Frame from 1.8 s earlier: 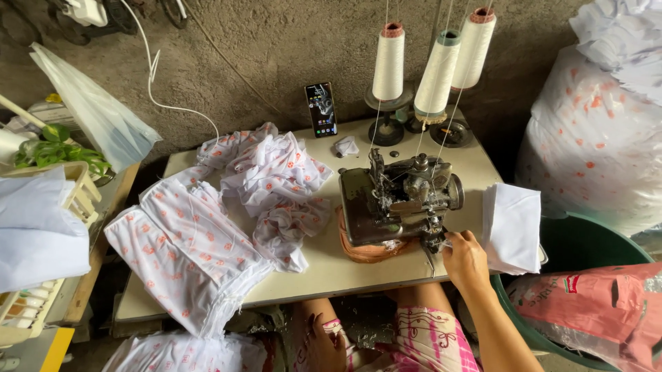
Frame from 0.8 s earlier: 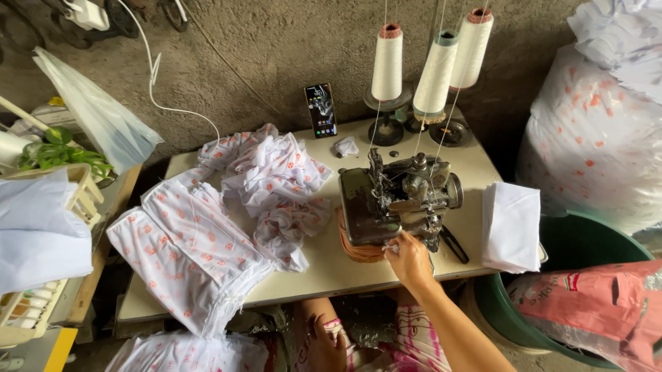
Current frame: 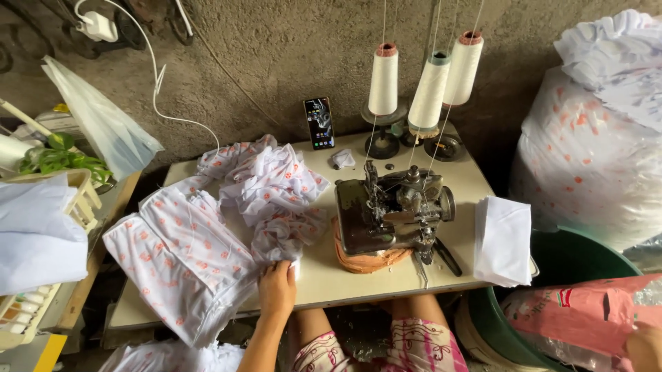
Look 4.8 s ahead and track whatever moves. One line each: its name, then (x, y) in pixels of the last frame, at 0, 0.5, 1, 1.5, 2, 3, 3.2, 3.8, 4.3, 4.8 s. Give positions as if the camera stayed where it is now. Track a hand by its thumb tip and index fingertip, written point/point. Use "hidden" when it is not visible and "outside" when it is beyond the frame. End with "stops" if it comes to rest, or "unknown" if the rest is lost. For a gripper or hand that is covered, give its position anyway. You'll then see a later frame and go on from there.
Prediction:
white baby pants with orange print: (286, 238) (293, 243) (361, 336) (376, 314) (363, 327) (386, 303) (402, 299) (375, 321) (377, 315) (346, 311)
left hand: (290, 269)/(291, 266) (255, 247)/(260, 236) (352, 312)/(358, 274) (382, 338)/(360, 300) (363, 284)/(369, 283) (353, 341)/(354, 346) (328, 328)/(408, 329) (399, 270)/(377, 274) (388, 270)/(386, 262) (364, 270)/(365, 262)

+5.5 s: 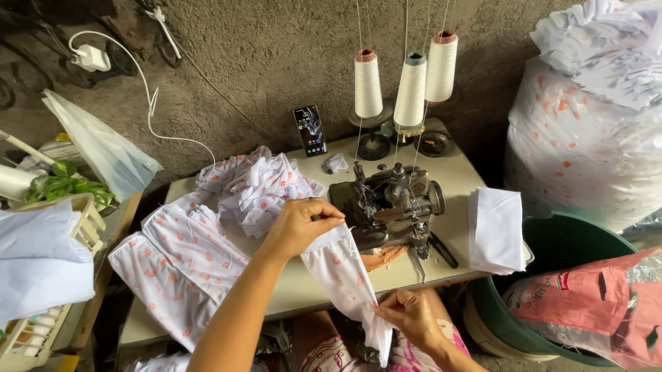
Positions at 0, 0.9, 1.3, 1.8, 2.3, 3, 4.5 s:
white baby pants with orange print: (345, 277) (380, 297) (382, 293) (372, 291) (367, 280) (363, 268) (361, 262)
left hand: (341, 222)/(344, 218) (386, 260)/(367, 229) (367, 247)/(372, 228) (375, 245)/(370, 234) (374, 247)/(371, 234) (373, 244)/(349, 210) (340, 298)/(337, 314)
right hand: (374, 312)/(380, 314) (393, 330)/(390, 329) (396, 322)/(394, 321) (386, 319)/(386, 322) (379, 285)/(380, 297) (378, 253)/(376, 264) (418, 311)/(413, 296)

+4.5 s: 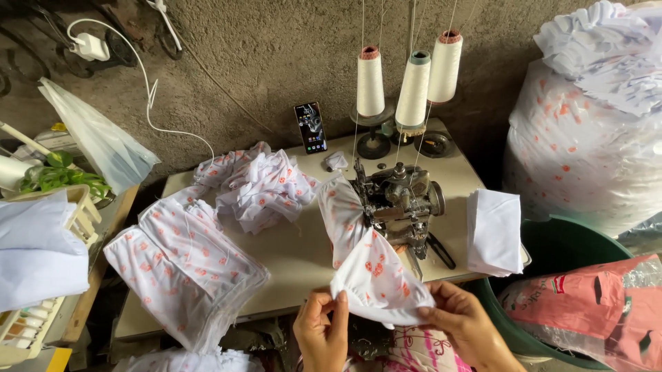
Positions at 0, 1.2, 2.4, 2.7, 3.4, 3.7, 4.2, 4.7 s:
white baby pants with orange print: (364, 260) (367, 250) (357, 256) (349, 257) (356, 253) (360, 254) (356, 256) (348, 229)
left hand: (343, 296)/(340, 313) (430, 316)/(430, 307) (332, 250)/(333, 269) (307, 255)/(314, 267) (371, 250)/(367, 232) (375, 245)/(374, 229) (375, 246)/(373, 235) (382, 253)/(376, 237)
right hand: (420, 311)/(415, 296) (437, 315)/(433, 280) (407, 324)/(407, 326) (417, 324)/(422, 318) (412, 328)/(407, 323) (421, 325)/(421, 319) (391, 321)/(386, 309) (386, 296)/(384, 290)

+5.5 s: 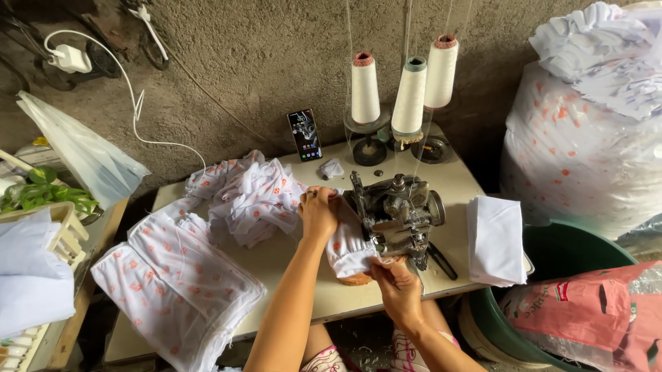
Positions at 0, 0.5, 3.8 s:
white baby pants with orange print: (345, 238) (334, 216) (178, 329)
left hand: (334, 196)/(334, 199) (313, 177)/(320, 185) (120, 327)/(124, 328)
right hand: (372, 269)/(368, 260) (373, 258)/(369, 242) (200, 238)/(217, 238)

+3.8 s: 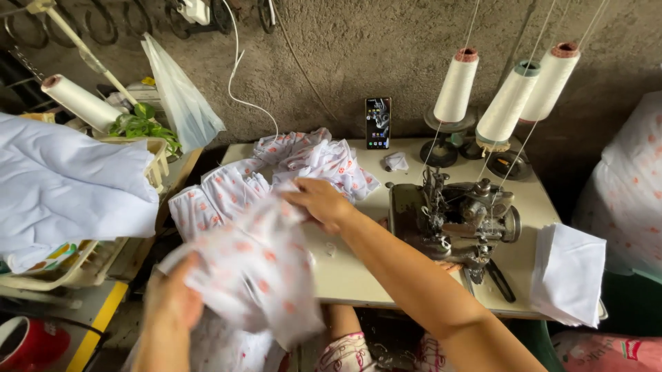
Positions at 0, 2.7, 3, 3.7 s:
white baby pants with orange print: (253, 269) (278, 215) stops
white baby pants with orange print: (323, 165) (341, 232) (349, 290) (431, 321)
left hand: (195, 255)/(196, 257) (308, 138)/(325, 131) (368, 215)/(367, 206) (364, 283)/(367, 273)

